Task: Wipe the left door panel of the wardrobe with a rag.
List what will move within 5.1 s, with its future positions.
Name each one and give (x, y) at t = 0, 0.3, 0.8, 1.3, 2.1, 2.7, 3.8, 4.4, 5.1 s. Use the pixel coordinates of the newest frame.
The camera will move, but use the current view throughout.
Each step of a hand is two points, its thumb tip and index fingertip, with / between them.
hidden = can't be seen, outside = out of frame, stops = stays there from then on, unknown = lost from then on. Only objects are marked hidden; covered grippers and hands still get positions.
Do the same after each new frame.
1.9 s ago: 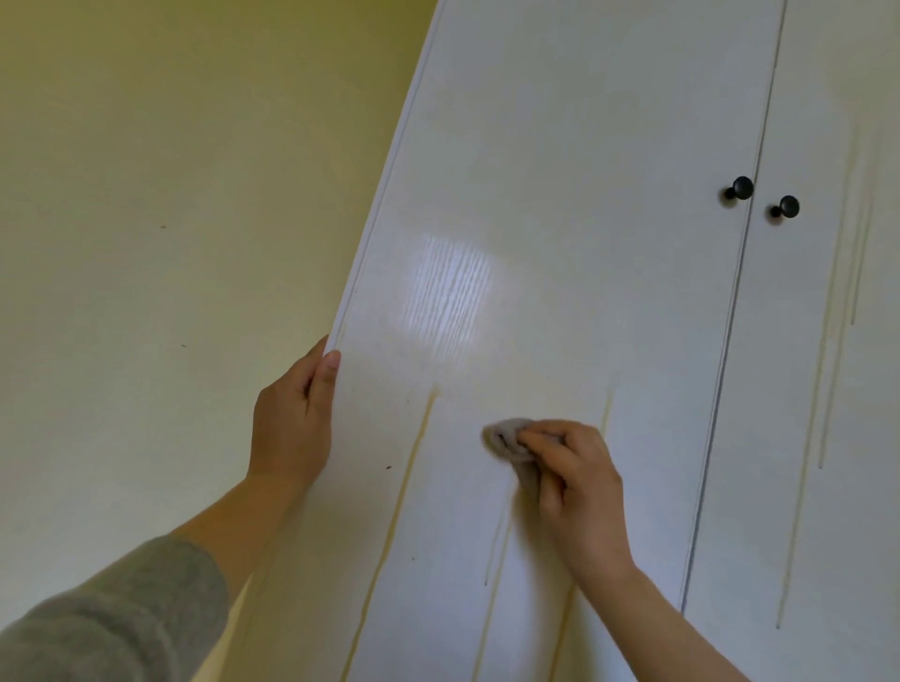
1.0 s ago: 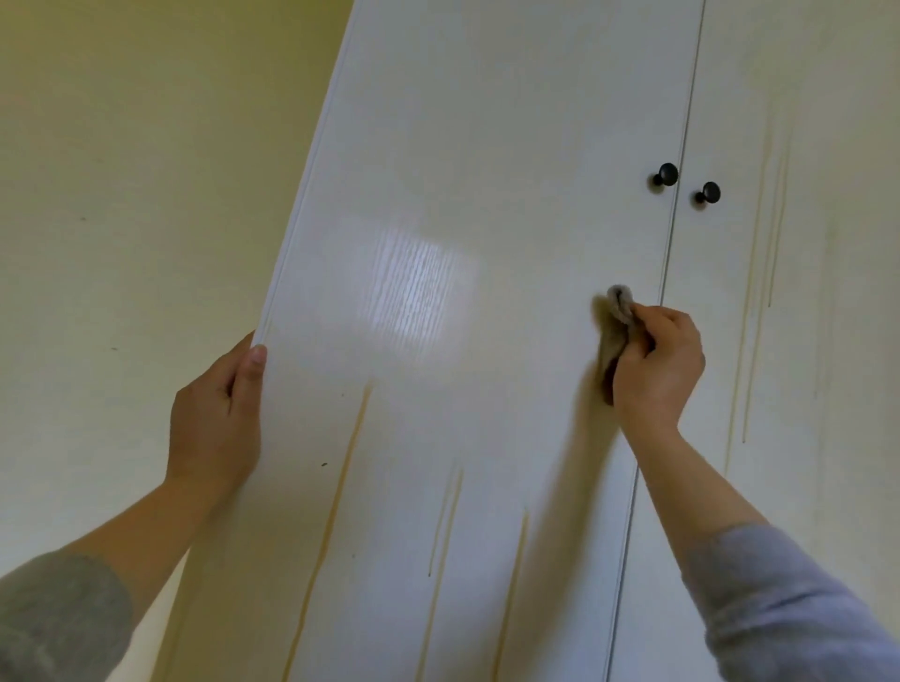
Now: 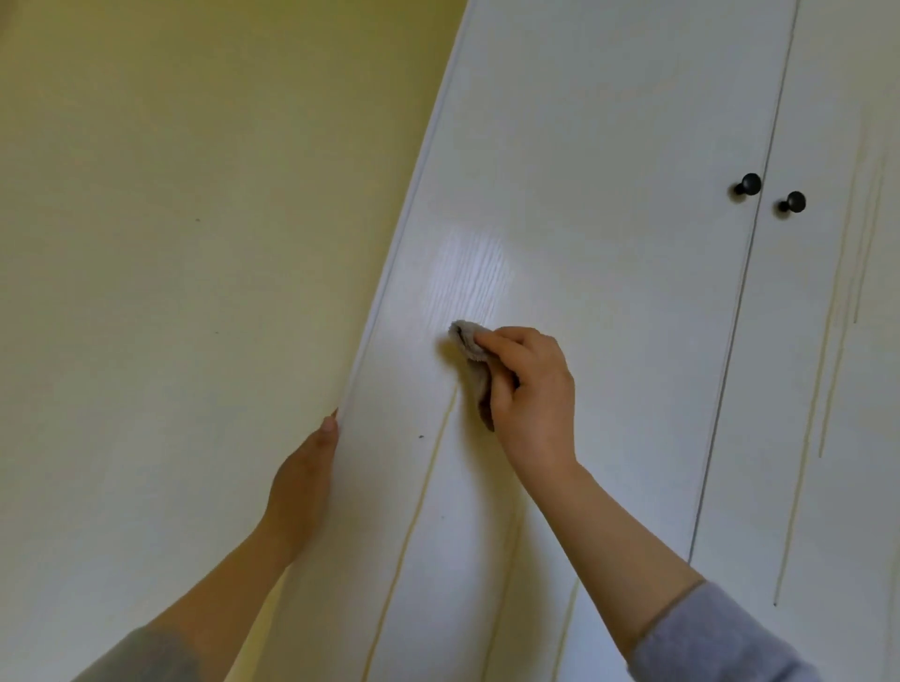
gray cleaning rag: (475, 354) (422, 287) (364, 452) (485, 328) (506, 472) (565, 459) (673, 447) (646, 576) (372, 427)
left hand: (325, 417)/(345, 410) (331, 422)/(338, 406) (308, 417)/(350, 412) (335, 427)/(336, 404) (332, 433)/(339, 406) (332, 433)/(338, 410) (333, 436)/(340, 416) (332, 431)/(341, 419) (251, 495)/(315, 492)
right hand: (499, 358)/(474, 333) (439, 296)/(427, 278) (395, 450)/(371, 447) (509, 338)/(488, 318) (538, 489)/(507, 462) (592, 477)/(569, 448) (685, 461)/(684, 438) (660, 581)/(661, 563) (391, 445)/(381, 420)

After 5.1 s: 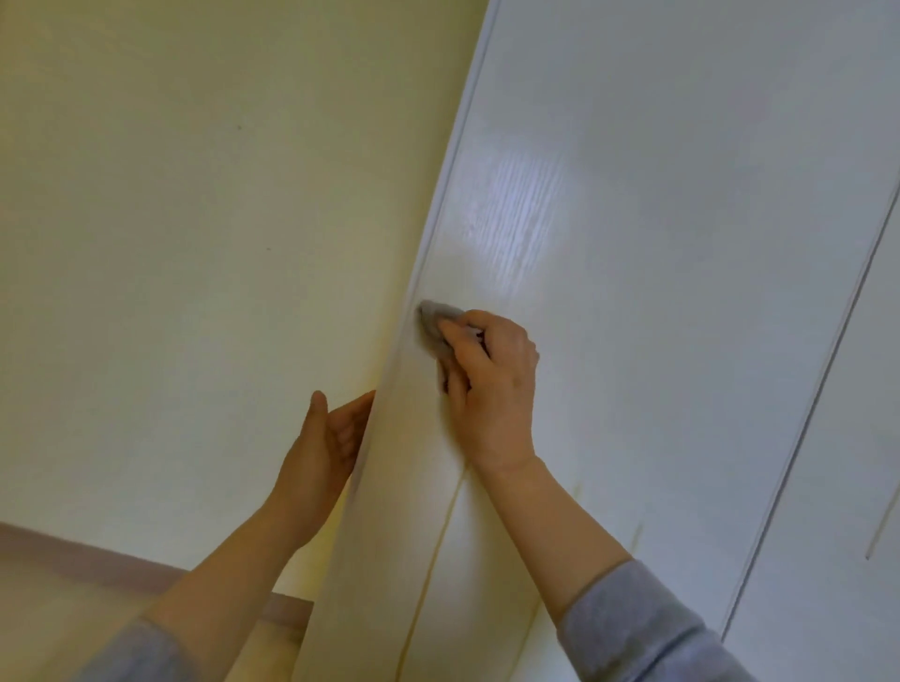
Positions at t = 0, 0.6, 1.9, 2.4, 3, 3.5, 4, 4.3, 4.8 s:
gray cleaning rag: (442, 328) (506, 371) (625, 472) (644, 590) (729, 533) (651, 539) (557, 524) (561, 538) (509, 532)
left hand: (322, 392)/(382, 394) (373, 402)/(391, 404) (404, 391)/(403, 390) (404, 389)/(405, 393) (403, 388)/(404, 395) (401, 400)/(406, 408) (376, 417)/(385, 397) (369, 415)/(379, 397) (369, 438)/(388, 416)
right hand: (462, 347)/(451, 320) (533, 382)/(514, 356) (641, 473)/(636, 463) (653, 587)/(668, 581) (737, 538)/(757, 521) (667, 538)/(664, 514) (571, 519)/(569, 498) (572, 534)/(567, 514) (525, 537)/(516, 511)

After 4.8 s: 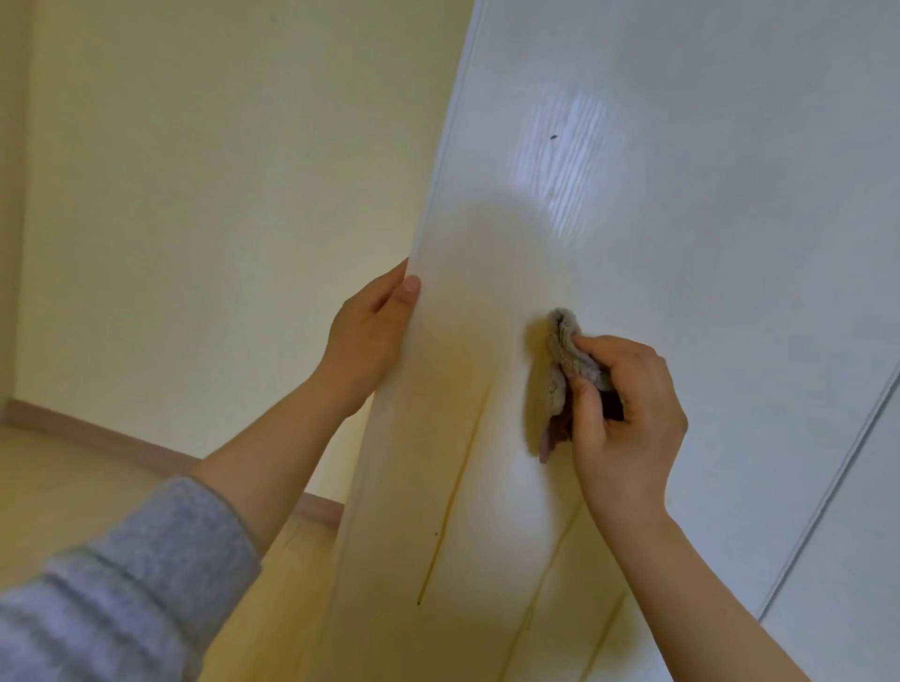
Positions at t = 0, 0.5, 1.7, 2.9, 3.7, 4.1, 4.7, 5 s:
gray cleaning rag: (567, 368) (497, 365) (492, 414) (621, 423) (670, 545) (732, 494) (544, 574) (468, 474)
left hand: (408, 273)/(428, 255) (342, 450)/(349, 423) (365, 489)/(363, 436) (359, 491)/(365, 442) (359, 492)/(371, 446) (359, 493)/(368, 443) (345, 513)/(362, 482) (340, 528)/(357, 495)
right hand: (586, 374)/(576, 345) (516, 363)/(506, 337) (513, 430)/(496, 398) (636, 431)/(643, 401) (679, 550)/(696, 540) (752, 499)/(767, 485) (557, 572)/(556, 551) (490, 479)/(478, 448)

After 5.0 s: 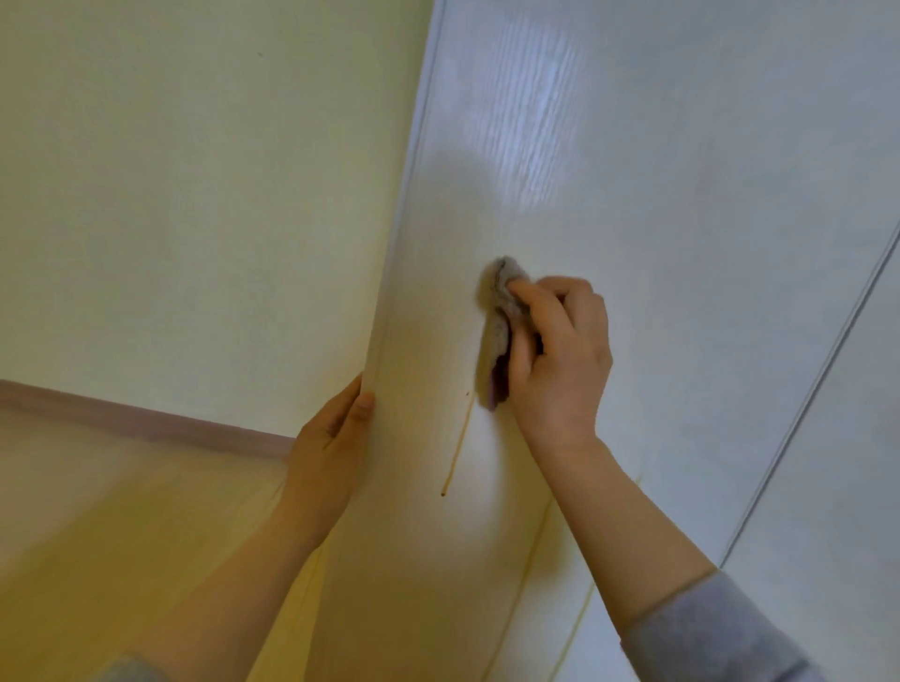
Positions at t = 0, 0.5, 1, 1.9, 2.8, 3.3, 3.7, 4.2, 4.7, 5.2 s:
gray cleaning rag: (506, 312) (410, 366) (503, 316) (540, 311) (588, 372) (663, 385) (595, 433) (632, 536) (655, 440) (698, 430)
left hand: (365, 392)/(377, 365) (312, 379)/(370, 373) (316, 380)/(370, 373) (366, 393)/(363, 366) (386, 408)/(386, 385) (390, 402)/(391, 388) (391, 408)/(397, 395) stops
right hand: (531, 312)/(515, 283) (429, 370)/(415, 358) (529, 336)/(512, 288) (574, 335)/(552, 283) (616, 401)/(591, 363) (686, 413)/(676, 367) (618, 435)/(607, 410) (634, 534)/(657, 519) (663, 451)/(670, 420) (710, 441)/(714, 406)

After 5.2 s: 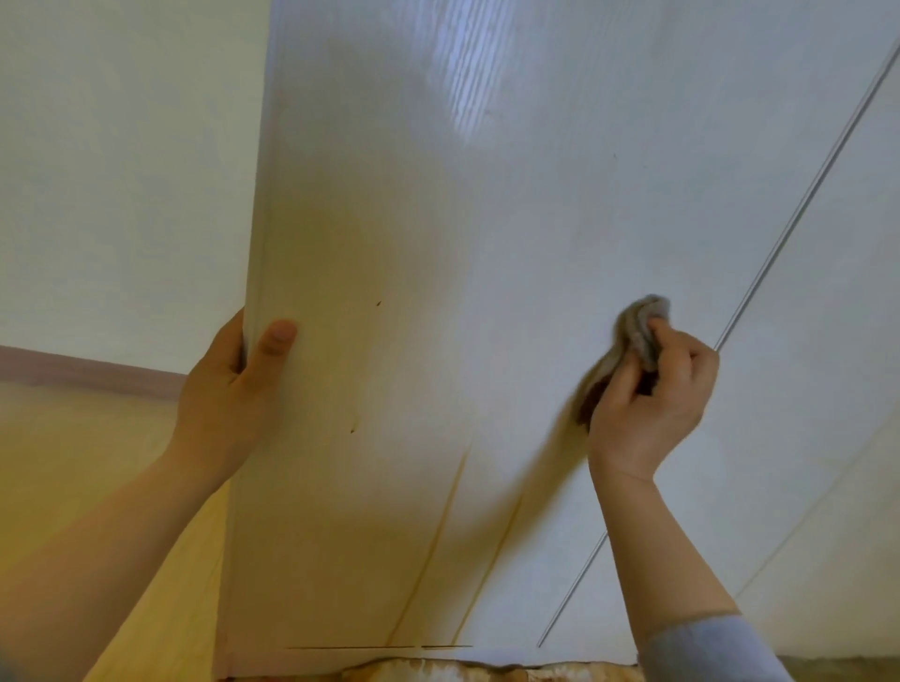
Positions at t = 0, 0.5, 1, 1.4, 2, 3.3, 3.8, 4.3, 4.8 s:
gray cleaning rag: (633, 346) (555, 449) (382, 355) (263, 492) (245, 498) (436, 483) (527, 416) (534, 462) (509, 539)
left hand: (275, 318)/(293, 307) (245, 335)/(282, 325) (235, 380)/(274, 369) (186, 369)/(258, 371) (167, 386)/(246, 419) (283, 421)/(281, 404) (280, 423)/(280, 402) (283, 420)/(281, 410) (283, 422)/(287, 413)
right hand: (643, 356)/(651, 320) (570, 451)/(570, 424) (406, 374)/(392, 341) (274, 496)/(265, 484) (256, 505)/(244, 484) (460, 491)/(443, 473) (554, 437)/(541, 403) (565, 478)/(549, 449) (529, 548)/(515, 529)

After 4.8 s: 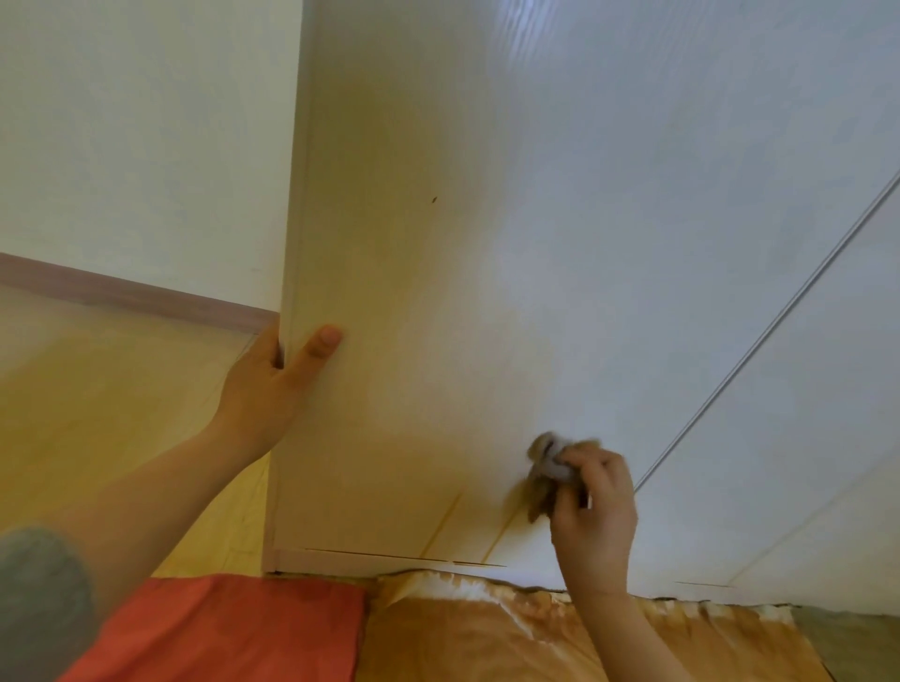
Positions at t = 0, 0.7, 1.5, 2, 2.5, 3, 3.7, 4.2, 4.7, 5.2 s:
gray cleaning rag: (550, 468) (589, 501) (351, 381) (328, 472) (372, 499) (451, 458) (463, 512) (523, 480) (557, 484) (545, 562)
left hand: (329, 327)/(330, 325) (328, 327)/(331, 324) (297, 331)/(325, 325) (294, 330)/(316, 316) (289, 340)/(317, 339) (356, 387)/(306, 328) (367, 410)/(302, 352) stops
right hand: (569, 479)/(557, 458) (612, 495)/(626, 485) (373, 385)/(364, 369) (335, 473)/(324, 454) (383, 505)/(372, 492) (466, 456)/(458, 451) (474, 515)/(465, 507) (537, 482)/(547, 470) (576, 475)/(587, 470) (567, 550)/(580, 546)

